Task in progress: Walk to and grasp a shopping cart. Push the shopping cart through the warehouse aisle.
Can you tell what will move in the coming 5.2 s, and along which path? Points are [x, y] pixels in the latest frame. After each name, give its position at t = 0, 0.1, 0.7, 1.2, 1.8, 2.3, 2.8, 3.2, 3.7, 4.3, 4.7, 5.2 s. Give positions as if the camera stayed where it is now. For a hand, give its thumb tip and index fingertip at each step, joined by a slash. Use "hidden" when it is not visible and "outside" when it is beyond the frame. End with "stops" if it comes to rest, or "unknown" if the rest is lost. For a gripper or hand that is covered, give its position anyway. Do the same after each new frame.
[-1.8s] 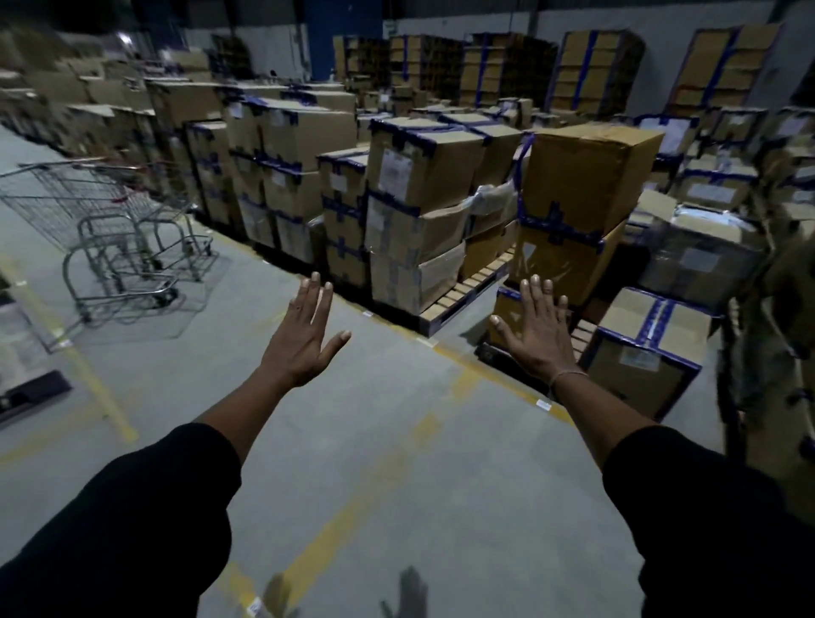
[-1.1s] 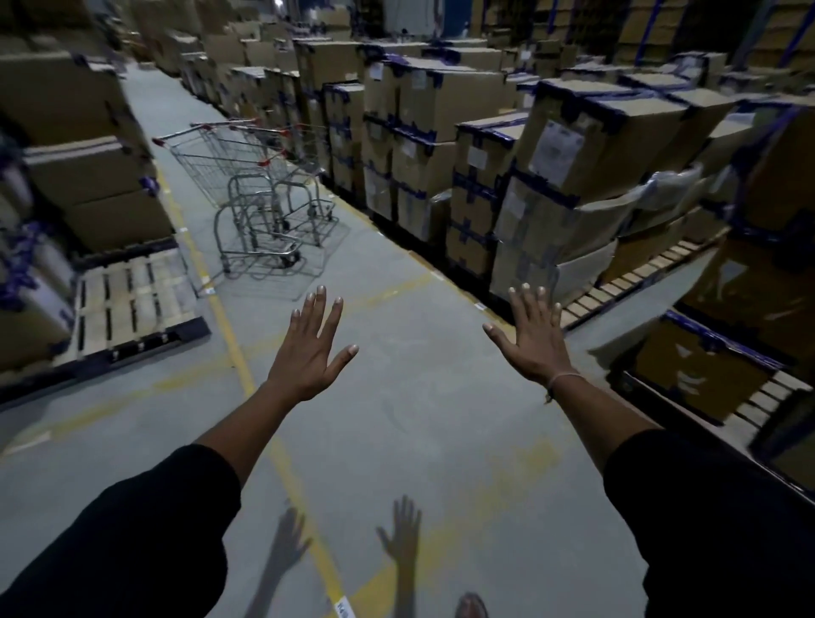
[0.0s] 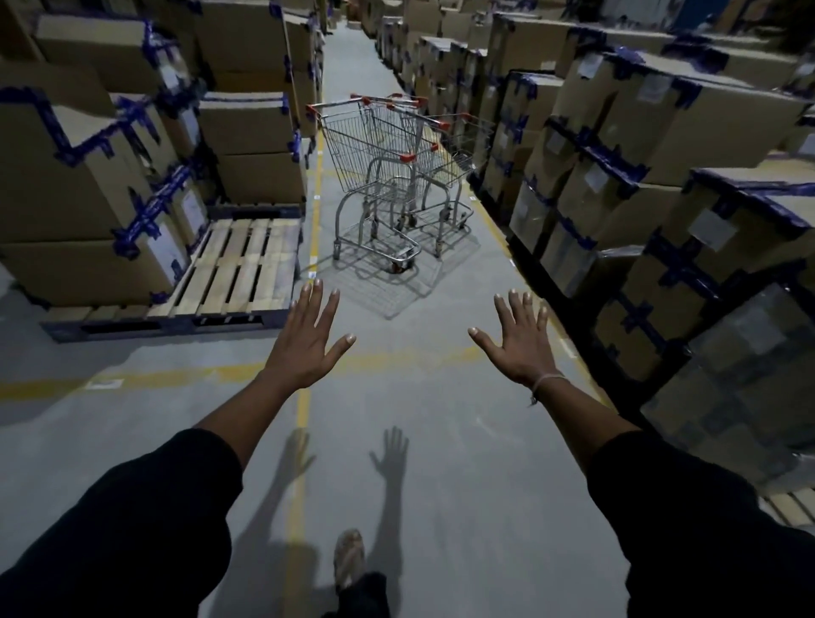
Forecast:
metal shopping cart with orange corners: [371, 163] [371, 163] [371, 163] [371, 163] [371, 163] [371, 163] [371, 163] [371, 163] [386, 155] [387, 155] [394, 156] [404, 160]
left hand: [350, 336]/[333, 291] [342, 311]/[329, 271] [335, 212]/[329, 185] [341, 151]/[332, 133] [317, 131]/[310, 116] [317, 114]/[314, 101] [327, 95]/[325, 92] [332, 96]/[331, 88] [335, 101]/[341, 99] [332, 102]/[343, 100] [339, 114]/[339, 113] [346, 120]/[347, 118]
right hand: [475, 328]/[500, 296] [458, 304]/[483, 277] [408, 211]/[430, 197] [394, 150]/[407, 141] [359, 128]/[372, 120] [344, 113]/[358, 109] [343, 101]/[356, 99] [336, 98]/[348, 93] [319, 101]/[333, 98] [326, 108]/[328, 109] [332, 111]/[331, 111] [344, 115]/[344, 118]

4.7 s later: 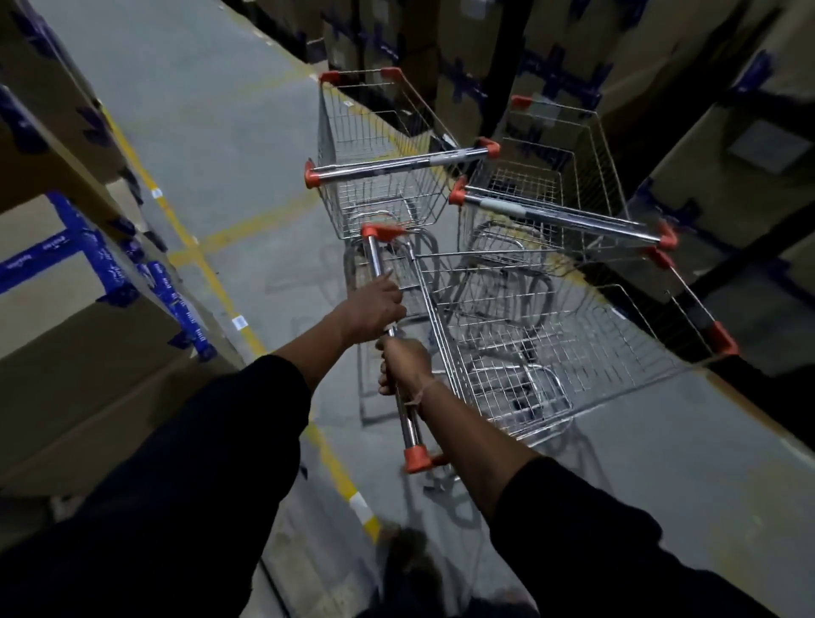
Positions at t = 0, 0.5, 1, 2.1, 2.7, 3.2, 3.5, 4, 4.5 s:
metal shopping cart with orange corners: [535, 338] [564, 340] [615, 354] [786, 451] outside outside outside outside outside
left hand: [378, 322]/[383, 323] [432, 353]/[434, 346] [507, 363]/[501, 356] [700, 431]/[697, 418] [783, 462]/[787, 454] outside outside outside outside
right hand: [380, 348]/[380, 353] [444, 364]/[454, 380] [518, 380]/[517, 395] [714, 444]/[714, 467] [806, 526]/outside outside outside outside outside

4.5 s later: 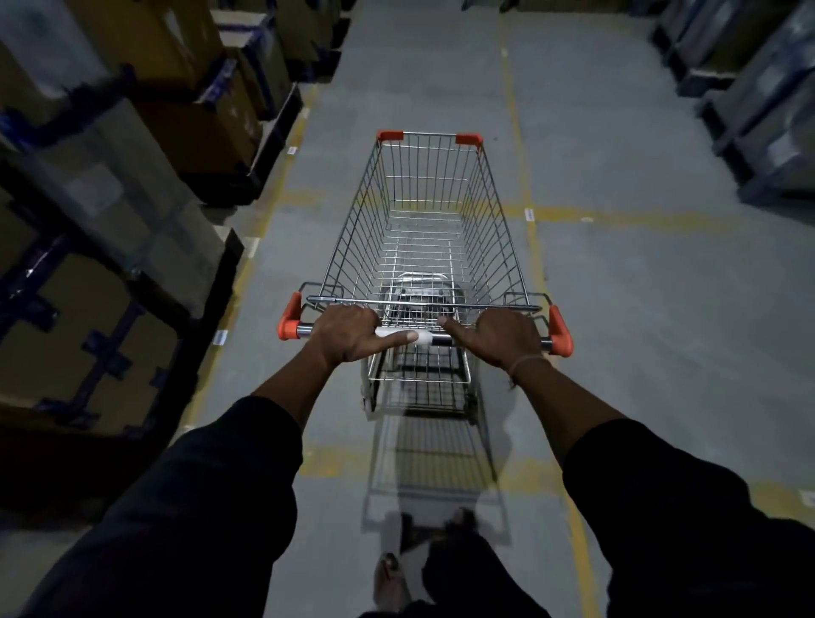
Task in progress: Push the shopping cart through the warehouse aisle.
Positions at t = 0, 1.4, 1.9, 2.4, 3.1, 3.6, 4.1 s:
metal shopping cart with orange corners: [424, 248] [414, 47] [438, 7] outside outside outside outside
left hand: [410, 339]/[356, 343] [401, 93]/[368, 106] [428, 45]/[401, 55] [449, 13]/[423, 24] outside outside outside
right hand: [442, 320]/[487, 347] [431, 99]/[451, 116] [453, 52]/[470, 67] [471, 15]/[484, 26] outside outside outside

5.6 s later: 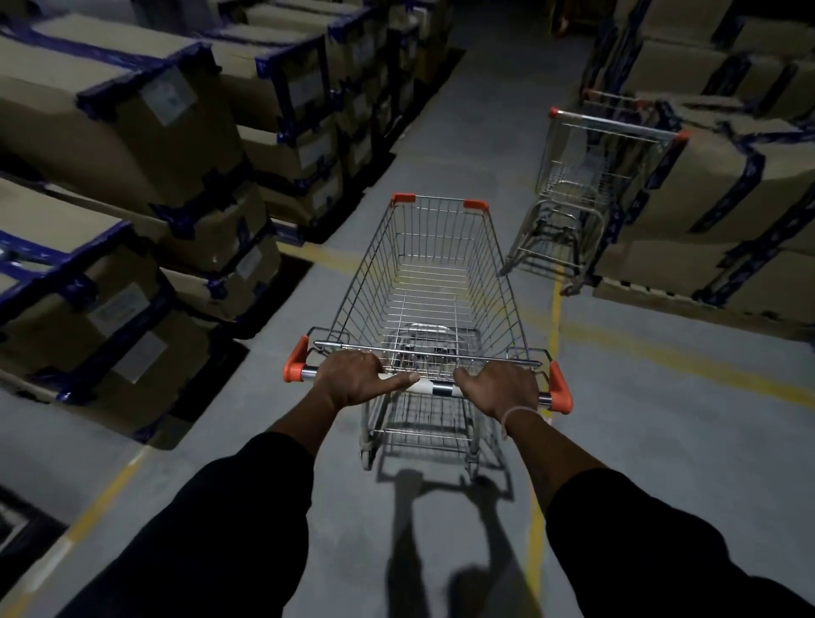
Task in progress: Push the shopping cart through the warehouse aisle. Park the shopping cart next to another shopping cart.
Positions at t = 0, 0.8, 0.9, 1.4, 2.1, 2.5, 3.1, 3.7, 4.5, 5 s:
metal shopping cart with orange corners: [430, 293] [380, 233] [373, 226] [348, 211] [321, 210] [313, 213] [312, 213] [314, 210] [370, 235] [370, 235]
left hand: [414, 381]/[360, 390] [403, 260]/[365, 279] [400, 247]/[364, 269] [403, 209]/[374, 239] [414, 188]/[401, 214] [415, 182]/[406, 209] [417, 185]/[409, 212] [422, 178]/[398, 201] [535, 143]/[513, 143] [604, 114]/[584, 115]
right hand: [457, 367]/[489, 393] [428, 247]/[456, 263] [422, 235]/[451, 251] [412, 202]/[439, 209] [414, 173]/[433, 178] [410, 169]/[429, 170] [414, 170]/[431, 172] [431, 160]/[424, 167] [559, 130]/[560, 117] [627, 122]/[633, 113]

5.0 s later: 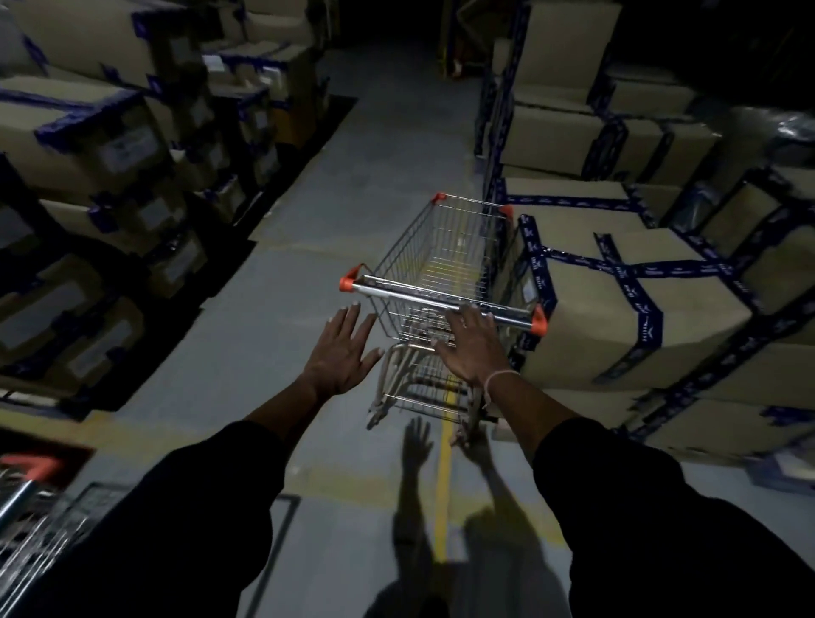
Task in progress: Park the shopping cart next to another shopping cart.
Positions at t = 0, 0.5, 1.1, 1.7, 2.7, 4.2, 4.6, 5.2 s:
metal shopping cart with orange corners: [439, 274] [451, 259] [440, 269] [442, 301] [459, 428] outside outside hidden
left hand: [384, 345]/[368, 322] [423, 308]/[407, 300] [422, 318]/[383, 322] [437, 367]/[389, 371] [490, 588]/[413, 579] outside unknown
right hand: [436, 339]/[449, 310] [457, 315]/[472, 301] [438, 337]/[472, 344] [449, 386]/[482, 387] [494, 563]/[538, 546] outside unknown

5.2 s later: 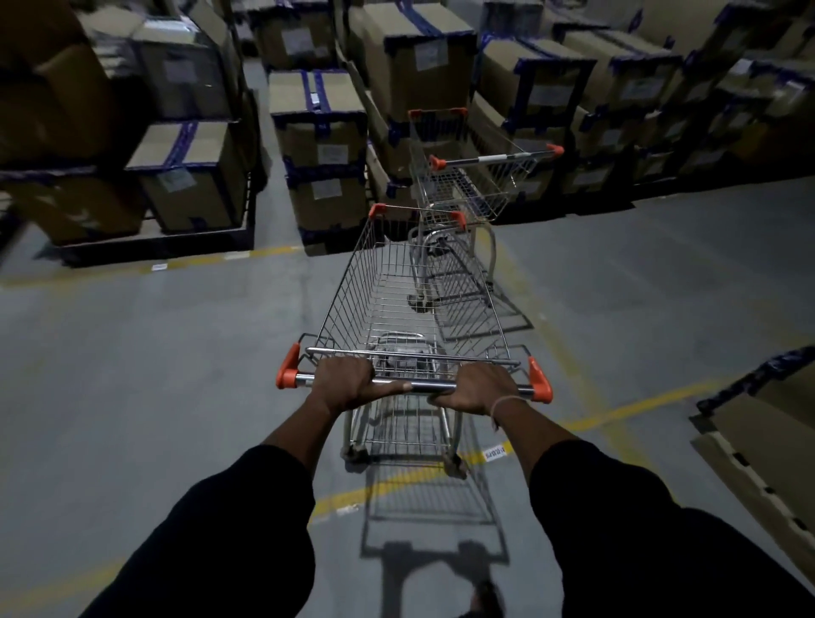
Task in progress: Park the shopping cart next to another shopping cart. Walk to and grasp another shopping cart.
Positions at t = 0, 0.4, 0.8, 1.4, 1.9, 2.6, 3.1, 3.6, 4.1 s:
metal shopping cart with orange corners: [411, 296] [396, 268] [403, 220] [387, 172] [362, 136] [360, 119] [359, 116] [356, 120] [352, 126]
left hand: [408, 390]/[355, 390] [408, 350]/[358, 359] [412, 292]/[369, 304] [391, 234]/[356, 247] [366, 188]/[336, 202] [361, 172]/[333, 184] [359, 164]/[331, 178] [352, 165]/[329, 171] [269, 178]/[245, 173]
right hand: [427, 400]/[467, 398] [427, 358]/[460, 350] [428, 303]/[457, 294] [406, 247]/[433, 242] [382, 206]/[406, 203] [376, 184]/[399, 180] [370, 176]/[395, 175] [368, 174]/[384, 171] [298, 160]/[298, 146]

